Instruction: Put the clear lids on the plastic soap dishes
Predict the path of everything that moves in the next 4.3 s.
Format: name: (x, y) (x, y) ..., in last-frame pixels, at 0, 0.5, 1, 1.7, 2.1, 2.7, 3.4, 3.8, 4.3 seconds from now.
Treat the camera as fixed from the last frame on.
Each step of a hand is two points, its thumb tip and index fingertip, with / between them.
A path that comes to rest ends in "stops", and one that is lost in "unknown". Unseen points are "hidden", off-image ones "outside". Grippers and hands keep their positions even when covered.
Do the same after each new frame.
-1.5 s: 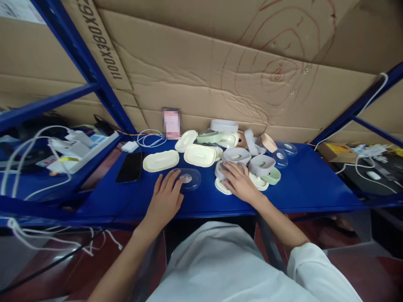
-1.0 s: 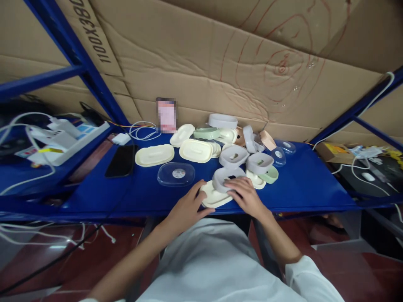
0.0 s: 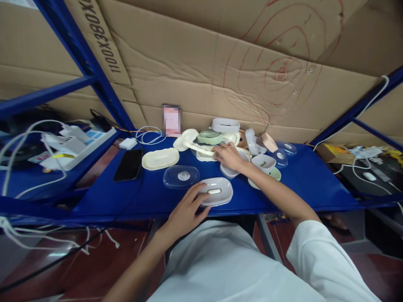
lavender slotted soap dish: (215, 191) (214, 193) (212, 196) (212, 195) (236, 201) (305, 177) stops
clear oval lid: hidden (223, 175) (212, 190) (213, 190) (237, 197) (306, 174) stops
cream soap dish base: (254, 184) (254, 184) (254, 184) (254, 184) (254, 184) (254, 184) (227, 201) (221, 198) hidden
lavender slotted soap dish: (263, 163) (263, 163) (263, 163) (263, 163) (263, 163) (263, 163) (263, 163) (265, 167) (223, 187)
cream soap dish base: (200, 148) (168, 161) stops
left hand: (207, 206)/(212, 198) (206, 206)/(206, 184) (206, 207)/(207, 191) (206, 207)/(206, 196) (202, 205)/(207, 195) (194, 196)/(199, 186) (222, 217)/(228, 208) (211, 211)/(218, 204) (211, 209)/(217, 194)
right hand: (216, 158)/(213, 152) (234, 161)/(227, 162) (218, 208)/(208, 192) (220, 208)/(210, 195) (244, 215)/(243, 200) (296, 182)/(298, 175) (263, 187)/(263, 175) (261, 176)/(261, 170) (215, 211)/(206, 200)

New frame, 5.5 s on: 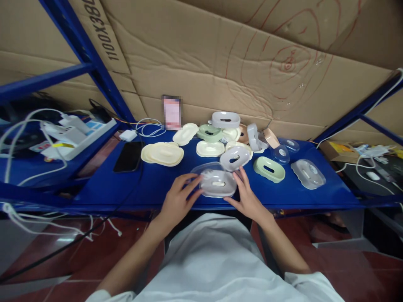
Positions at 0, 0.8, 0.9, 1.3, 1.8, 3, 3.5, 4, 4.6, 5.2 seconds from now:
lavender slotted soap dish: (219, 185) (215, 185) (215, 185) (213, 181) (213, 182) (272, 168) (327, 174) stops
clear oval lid: (210, 176) (215, 182) (214, 182) (212, 178) (212, 178) (274, 165) (327, 171) stops
cream soap dish base: (166, 154) (166, 154) (166, 154) (166, 154) (166, 154) (166, 154) (187, 171) (204, 186) (223, 193) hidden
green slotted soap dish: (269, 169) (269, 169) (269, 169) (269, 169) (269, 169) (269, 169) (269, 169) (269, 169) (269, 168) (223, 189)
cream soap dish base: (147, 154) (147, 154) (147, 154) (147, 154) (147, 154) (147, 154) (183, 156) (192, 161) stops
left hand: (198, 189)/(203, 177) (206, 199)/(212, 184) (207, 198)/(212, 183) (206, 194)/(208, 177) (206, 193)/(204, 180) (187, 179)/(182, 161) (193, 188)/(202, 182) (203, 198)/(212, 198) (213, 204)/(217, 199) (213, 205)/(217, 190)
right hand: (227, 198)/(233, 173) (224, 199)/(219, 181) (225, 197)/(219, 181) (225, 193)/(218, 177) (222, 192)/(214, 180) (276, 185)/(288, 172) (329, 177)/(338, 173) (224, 202)/(217, 186) (250, 180)/(253, 167) (223, 208)/(219, 197)

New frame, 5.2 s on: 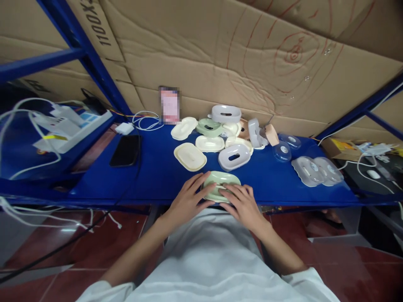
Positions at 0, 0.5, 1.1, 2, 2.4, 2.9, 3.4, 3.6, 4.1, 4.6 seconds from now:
green slotted soap dish: (222, 185) (218, 186) (219, 187) (260, 172) (284, 160) stops
clear oval lid: (282, 152) (281, 150) (243, 185) (261, 169) (285, 158) stops
cream soap dish base: (190, 157) (190, 157) (190, 157) (188, 155) (212, 184) (205, 173) (204, 184) hidden hidden hidden
lavender slotted soap dish: (234, 156) (234, 156) (234, 156) (234, 156) (233, 162) (243, 165) (207, 170) (206, 172) (208, 176) (208, 178)
clear oval lid: hidden hidden hidden hidden hidden hidden hidden hidden (235, 146) (209, 174)
left hand: (211, 201)/(216, 186) (211, 200)/(215, 188) (209, 199)/(212, 178) (195, 182)/(198, 169) (207, 197)/(211, 188) (200, 176)/(199, 165) (199, 187)/(204, 175) (199, 187)/(205, 182) (199, 189)/(206, 182) (200, 189)/(202, 176)
right hand: (221, 203)/(217, 192) (267, 155)/(271, 148) (250, 199)/(246, 183) (266, 185)/(263, 170) (239, 173)/(234, 169) (247, 175)/(244, 168) (213, 184)/(205, 178) (217, 182)/(210, 175) (231, 149)/(232, 139) (222, 188)/(215, 174)

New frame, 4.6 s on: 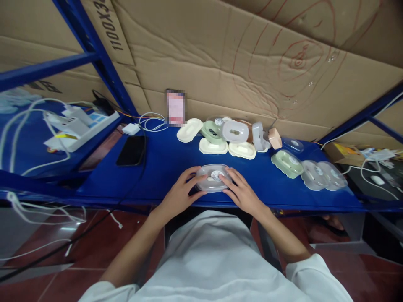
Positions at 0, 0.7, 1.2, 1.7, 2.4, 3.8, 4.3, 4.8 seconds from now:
lavender slotted soap dish: (213, 180) (218, 180) (275, 169) stops
clear oval lid: (214, 176) (219, 177) (276, 165) stops
lavender slotted soap dish: (235, 132) (235, 132) (235, 132) (235, 132) (205, 174) (202, 175) (203, 176) (207, 179)
clear oval lid: hidden hidden hidden hidden hidden (200, 150) (207, 160) (207, 174)
left hand: (204, 191)/(206, 178) (205, 192)/(208, 172) (206, 192)/(210, 179) (207, 195)/(212, 186) (203, 190)/(208, 175) (199, 188)/(200, 182) (202, 188)/(197, 163) (201, 189)/(200, 178)
right hand: (225, 190)/(219, 176) (229, 194)/(225, 179) (256, 171)/(252, 158) (227, 180)/(220, 173) (210, 191)/(202, 184) (212, 160)/(210, 153) (227, 173)/(220, 163) (220, 192)/(214, 176)

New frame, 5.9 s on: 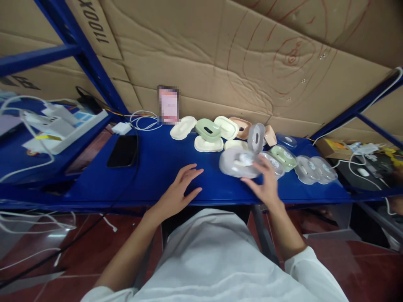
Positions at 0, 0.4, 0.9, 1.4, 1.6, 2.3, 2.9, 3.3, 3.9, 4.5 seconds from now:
lavender slotted soap dish: (239, 164) (312, 145) (301, 144) stops
clear oval lid: (241, 160) (313, 142) (302, 142) stops
lavender slotted soap dish: (256, 138) (256, 138) (256, 138) (221, 162) (212, 175) (203, 165) (216, 167) (214, 169) (214, 168) (204, 167)
cream soap dish base: (236, 145) (236, 145) (236, 145) (236, 145) (238, 150) (227, 161) hidden hidden hidden hidden
peach slotted soap dish: (241, 128) (241, 128) (241, 128) (241, 128) (241, 128) (241, 128) (241, 128) (241, 128) (238, 152) (233, 140)
left hand: (198, 187)/(203, 171) (201, 189)/(207, 178) (202, 190)/(206, 181) (200, 188)/(208, 175) (202, 190)/(210, 183) (195, 182)/(200, 172) (205, 182)/(213, 175) (204, 184)/(211, 178) (205, 185)/(210, 178) (199, 179)/(200, 174)
right hand: (243, 179)/(252, 162) (307, 140)/(323, 144) (270, 135)/(270, 135) (240, 157)/(235, 152) (235, 154)/(230, 152) (224, 175)/(217, 166) (228, 179)/(221, 170) (239, 144)/(236, 139) (247, 130)/(245, 136) (241, 131)/(239, 140)

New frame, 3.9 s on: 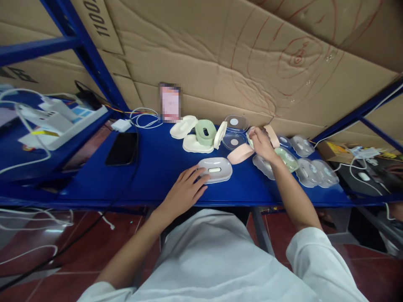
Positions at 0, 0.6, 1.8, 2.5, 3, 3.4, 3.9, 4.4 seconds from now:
lavender slotted soap dish: (215, 169) (205, 168) (208, 170) (182, 161) (166, 155) stops
clear oval lid: (234, 141) (238, 139) (208, 166) (182, 158) (166, 151) stops
peach slotted soap dish: (241, 154) (235, 142) (236, 138) (238, 138) (243, 155) (238, 156) (237, 155) (232, 154)
cream soap dish base: (221, 134) (221, 134) (221, 134) (221, 134) (219, 142) (207, 156) (209, 183) (218, 185)
left hand: (205, 186)/(211, 179) (199, 180)/(201, 175) (202, 182)/(202, 166) (179, 172)/(174, 157) (201, 183)/(206, 170) (199, 182)/(204, 165) (199, 186)/(210, 174) (202, 191)/(209, 180)
right hand: (250, 131)/(247, 137) (244, 132)/(241, 141) (224, 174)/(221, 160) (232, 159)/(230, 146) (212, 161)/(212, 149) (207, 172)/(205, 163) (235, 170)/(233, 164) (249, 154)/(242, 152)

